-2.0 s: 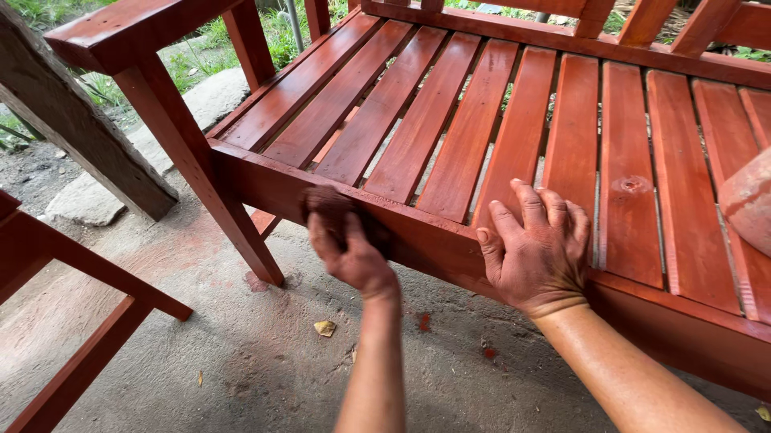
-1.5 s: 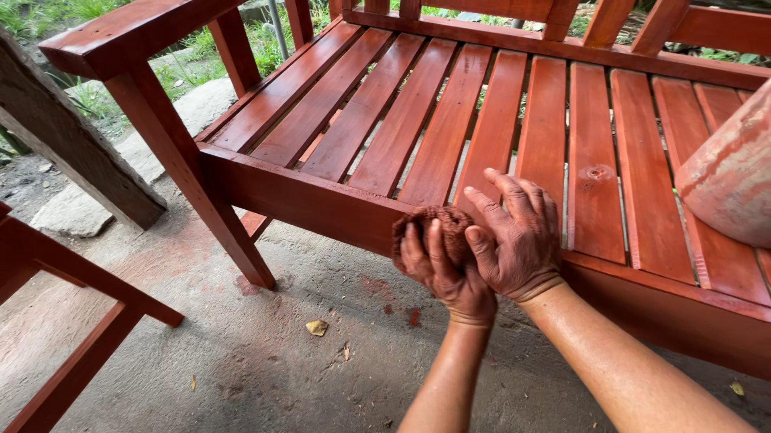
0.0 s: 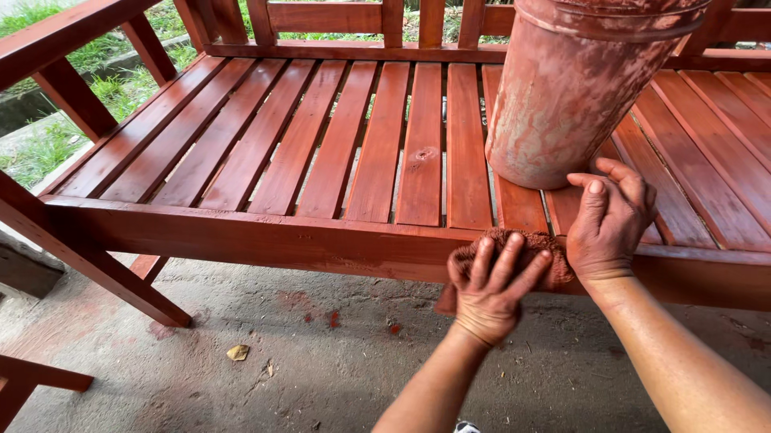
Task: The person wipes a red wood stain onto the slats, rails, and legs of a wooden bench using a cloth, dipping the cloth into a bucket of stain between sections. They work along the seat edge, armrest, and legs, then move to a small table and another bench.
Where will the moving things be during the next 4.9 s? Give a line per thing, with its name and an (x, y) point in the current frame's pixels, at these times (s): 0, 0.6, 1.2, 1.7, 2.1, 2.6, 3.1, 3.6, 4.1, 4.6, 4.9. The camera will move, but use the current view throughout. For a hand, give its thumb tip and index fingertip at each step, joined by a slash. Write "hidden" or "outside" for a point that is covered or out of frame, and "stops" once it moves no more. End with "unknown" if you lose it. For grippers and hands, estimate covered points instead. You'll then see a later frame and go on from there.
red-stained cloth: (512, 259) (297, 237) (498, 258) (351, 245) (511, 273) (610, 286) (537, 262) (336, 238) (398, 242) (605, 247) (579, 255)
left hand: (507, 283)/(545, 255) (325, 237)/(281, 224) (499, 286)/(526, 254) (354, 257)/(359, 234) (510, 295)/(544, 268) (733, 318)/(756, 295) (521, 282)/(568, 264) (361, 288)/(351, 226) (399, 262)/(403, 219) (592, 279)/(591, 238) (564, 282)/(583, 240)
right hand: (590, 180)/(571, 183) (533, 185)/(527, 183) (565, 177)/(545, 177) (585, 171)/(560, 170) (675, 166)/(638, 167) (765, 184)/(720, 180) (613, 174)/(597, 173) (588, 174)/(570, 174) (635, 177)/(611, 178) (687, 184)/(655, 184) (661, 187)/(630, 186)

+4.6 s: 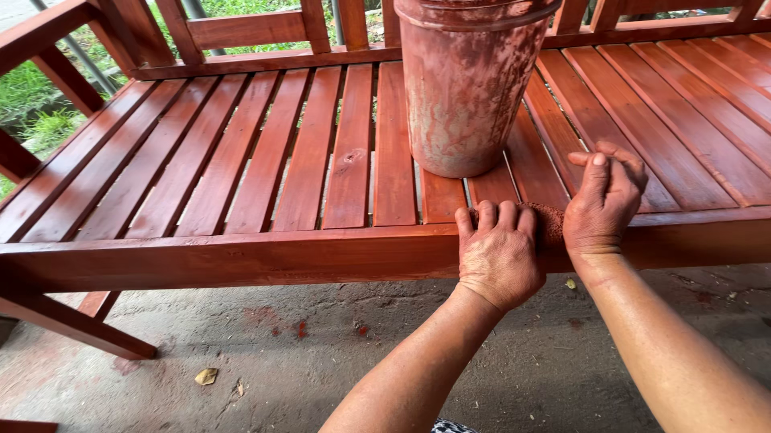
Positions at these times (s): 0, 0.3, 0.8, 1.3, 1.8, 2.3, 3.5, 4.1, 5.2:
red-stained cloth: (536, 225) (512, 235) (322, 250) (112, 280) (47, 280) (185, 277) (118, 282) (49, 278) (374, 255)
left hand: (528, 257)/(524, 217) (502, 264)/(514, 221) (335, 280)/(328, 238) (109, 277)/(67, 267) (13, 298)/(8, 277) (170, 290)/(164, 279) (97, 288)/(90, 285) (36, 290)/(22, 286) (399, 262)/(354, 265)
right hand: (598, 156)/(575, 159) (576, 162)/(552, 164) (413, 186)/(410, 178) (337, 209)/(351, 181) (341, 211)/(358, 190) (330, 203)/(340, 191) (348, 202)/(360, 199) (337, 201)/(344, 198) (663, 139)/(648, 136)

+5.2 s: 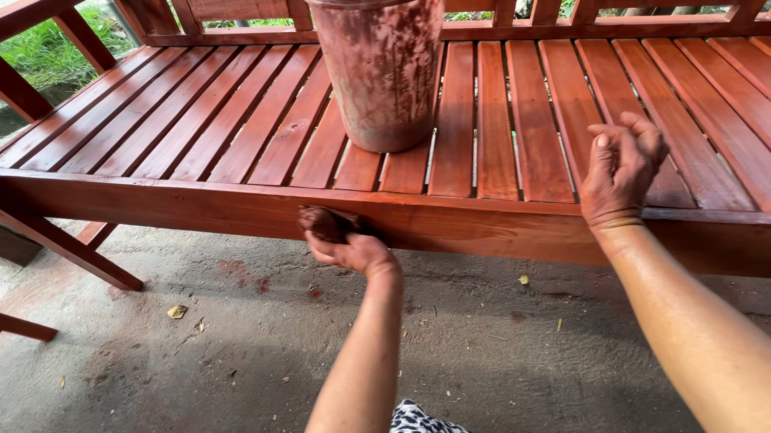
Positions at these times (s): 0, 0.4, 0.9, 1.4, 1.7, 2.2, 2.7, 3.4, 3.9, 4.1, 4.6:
red-stained cloth: (328, 224) (509, 248) (399, 251) (332, 251) (378, 257) (384, 259) (227, 262) (417, 243) (409, 234) (330, 219) (162, 213)
left hand: (352, 234)/(307, 230) (530, 242)/(474, 257) (405, 257)/(392, 260) (345, 249)/(328, 252) (367, 259)/(364, 255) (389, 260)/(367, 262) (205, 279)/(212, 254) (436, 266)/(409, 245) (425, 249)/(397, 232) (338, 224)/(316, 219) (140, 218)/(131, 206)
right hand: (599, 136)/(593, 133) (575, 141)/(572, 140) (580, 151)/(577, 155) (593, 157)/(590, 158) (599, 155)/(597, 158) (599, 161)/(598, 161) (593, 157)/(596, 161) (589, 157)/(593, 163) (601, 158)/(605, 162) (600, 158)/(605, 163) (595, 157)/(599, 166)

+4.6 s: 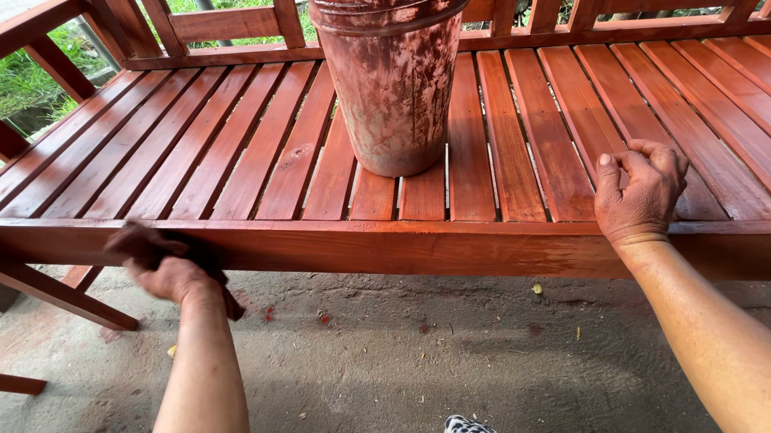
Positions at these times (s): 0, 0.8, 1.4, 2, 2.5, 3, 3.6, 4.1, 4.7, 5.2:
red-stained cloth: (157, 249) (459, 245) (437, 225) (544, 228) (449, 234) (563, 271) (457, 252) (230, 244) (50, 239) (76, 247)
left hand: (134, 256)/(122, 244) (490, 259)/(452, 242) (444, 237)/(450, 211) (536, 246)/(534, 214) (453, 248)/(461, 217) (568, 307)/(595, 295) (453, 276)/(479, 257) (227, 242)/(197, 231) outside (65, 237)/(40, 250)
right hand: (606, 165)/(610, 173) (579, 161)/(584, 166) (591, 160)/(593, 169) (595, 161)/(598, 168) (589, 164)/(590, 170) (616, 155)/(605, 160) (634, 166)/(620, 165) (442, 157)/(436, 161) (393, 168)/(392, 174) (449, 155)/(441, 159)

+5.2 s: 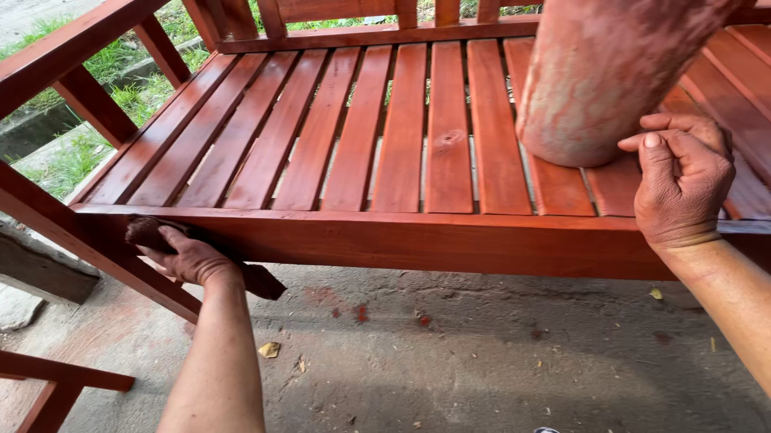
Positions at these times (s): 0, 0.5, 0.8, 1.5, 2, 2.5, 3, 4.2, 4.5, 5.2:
red-stained cloth: (169, 238) (318, 242) (439, 239) (746, 214) outside (766, 251) outside outside outside outside
left hand: (161, 228)/(134, 241) (323, 240)/(291, 244) (450, 232)/(413, 239) outside/(715, 222) outside/(768, 233) outside outside outside outside outside
right hand: (652, 142)/(630, 147) outside outside outside outside outside outside outside outside outside

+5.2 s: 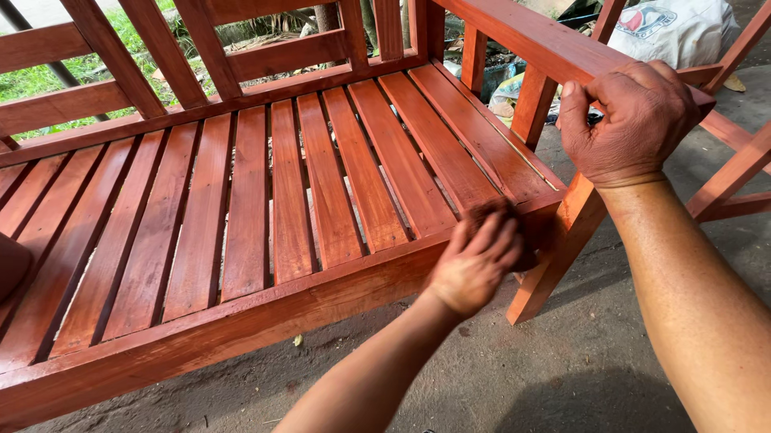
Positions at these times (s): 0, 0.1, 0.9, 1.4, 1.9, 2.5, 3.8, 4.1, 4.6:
red-stained cloth: (500, 229) (541, 216) (543, 204) (543, 206) (516, 277) (550, 260) (559, 250) (568, 221) (557, 252)
left hand: (497, 272)/(517, 238) (534, 257)/(552, 229) (545, 253)/(565, 236) (545, 257)/(564, 241) (515, 304)/(527, 284) (550, 270)/(535, 250) (554, 269)/(544, 232) (562, 244)/(546, 210) (557, 268)/(538, 232)
right hand: (585, 96)/(586, 113) (586, 97)/(588, 112) (572, 159)/(684, 126) (574, 151)/(657, 126) (576, 152)/(655, 128) (575, 156)/(655, 126) (564, 162)/(642, 119) stops

